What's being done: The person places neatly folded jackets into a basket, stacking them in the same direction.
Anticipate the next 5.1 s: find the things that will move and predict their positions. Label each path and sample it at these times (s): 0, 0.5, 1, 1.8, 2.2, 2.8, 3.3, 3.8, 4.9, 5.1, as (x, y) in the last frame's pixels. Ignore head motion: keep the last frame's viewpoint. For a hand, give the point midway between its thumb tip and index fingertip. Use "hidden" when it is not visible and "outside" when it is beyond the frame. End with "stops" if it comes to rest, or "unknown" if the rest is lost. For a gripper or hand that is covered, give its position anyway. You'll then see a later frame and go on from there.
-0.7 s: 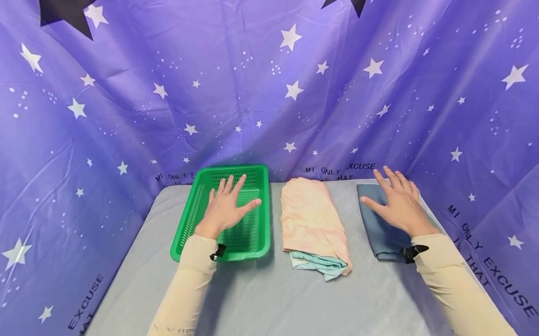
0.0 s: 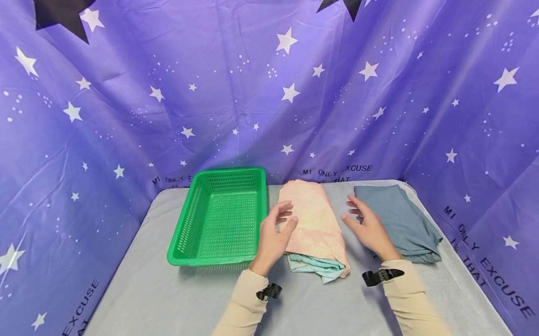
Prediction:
left hand: (298, 210) (295, 214) (292, 217) (291, 218) (291, 220) (294, 222) (297, 222) (300, 225) (302, 220) (302, 218)
right hand: (350, 206) (342, 208) (343, 212) (336, 219) (334, 221) (334, 225) (335, 228) (336, 230) (337, 222) (337, 221)

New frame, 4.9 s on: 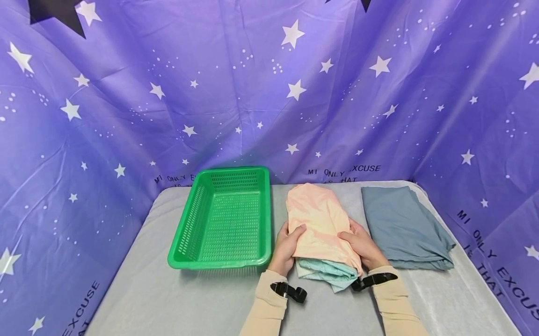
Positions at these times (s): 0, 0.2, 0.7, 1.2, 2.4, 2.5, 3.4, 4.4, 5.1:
folded pink and mint jacket: (321, 233) (322, 233) (323, 230) (322, 226) (312, 222) (311, 222) (298, 219) (274, 213) (254, 210)
left hand: (306, 222) (307, 221) (306, 217) (304, 212) (292, 206) (290, 204) (270, 200) (248, 192) (237, 195)
right hand: (343, 225) (343, 224) (346, 219) (346, 216) (336, 214) (335, 214) (322, 210) (297, 199) (276, 199)

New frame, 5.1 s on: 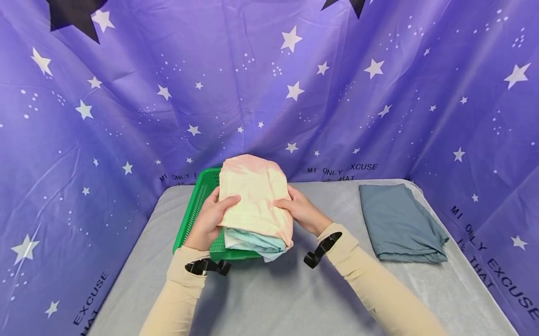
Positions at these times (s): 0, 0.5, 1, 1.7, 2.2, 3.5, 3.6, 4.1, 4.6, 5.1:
folded pink and mint jacket: (255, 204) (244, 206) (239, 207) (236, 209) (234, 209) (234, 215) stops
left hand: (239, 190) (230, 193) (225, 195) (223, 197) (223, 198) (221, 201) (224, 202) (223, 210) (229, 215) (234, 218)
right hand: (276, 194) (264, 196) (257, 197) (252, 194) (250, 193) (252, 203) (252, 205) (251, 217) (252, 231) (254, 236)

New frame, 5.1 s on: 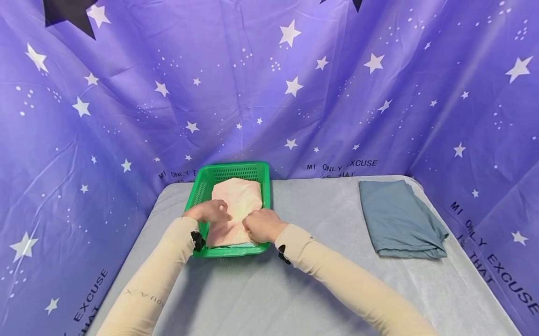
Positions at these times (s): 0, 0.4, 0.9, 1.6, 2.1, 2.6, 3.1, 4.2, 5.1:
left hand: (233, 215) (232, 214) (230, 200) (275, 199) (326, 210) (364, 224) (376, 222) stops
right hand: (254, 233) (255, 236) (257, 219) (336, 206) (390, 206) (430, 212) (439, 219) (427, 225) (418, 221)

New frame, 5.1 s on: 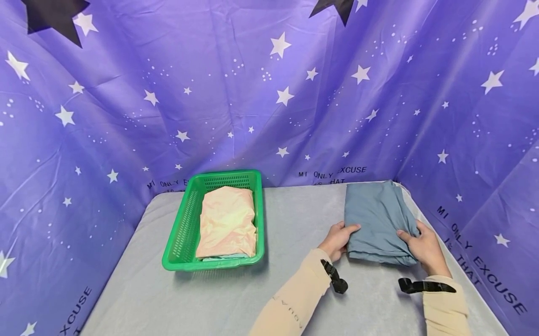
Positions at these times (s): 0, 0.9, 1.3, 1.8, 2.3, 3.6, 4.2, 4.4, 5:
folded blue-gray jacket: (380, 223) (371, 220) (365, 217) (359, 215) (352, 213) (335, 208) (325, 204) (322, 204) (313, 202)
left hand: (365, 224) (357, 220) (351, 217) (345, 215) (338, 214) (319, 209) (307, 205) (304, 205) (296, 203)
right hand: (407, 225) (397, 222) (391, 219) (384, 216) (377, 214) (361, 207) (350, 204) (346, 203) (338, 202)

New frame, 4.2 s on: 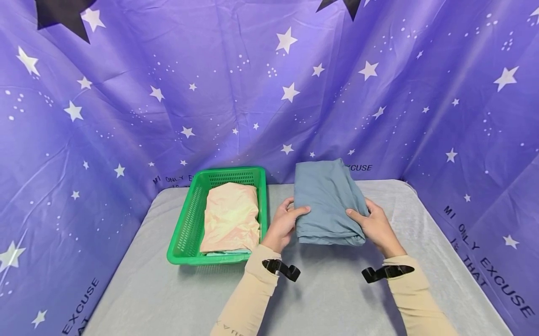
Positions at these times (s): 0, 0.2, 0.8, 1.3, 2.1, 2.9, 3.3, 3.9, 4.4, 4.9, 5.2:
folded blue-gray jacket: (329, 203) (326, 202) (317, 200) (309, 199) (292, 200) (275, 200) (265, 200) (252, 198) (242, 199) (235, 199) (233, 200)
left hand: (311, 203) (308, 203) (300, 201) (291, 200) (274, 200) (258, 200) (247, 201) (234, 199) (223, 198) (216, 197) (214, 197)
right hand: (354, 202) (350, 202) (342, 200) (334, 200) (318, 202) (300, 205) (291, 205) (278, 204) (267, 203) (261, 202) (258, 203)

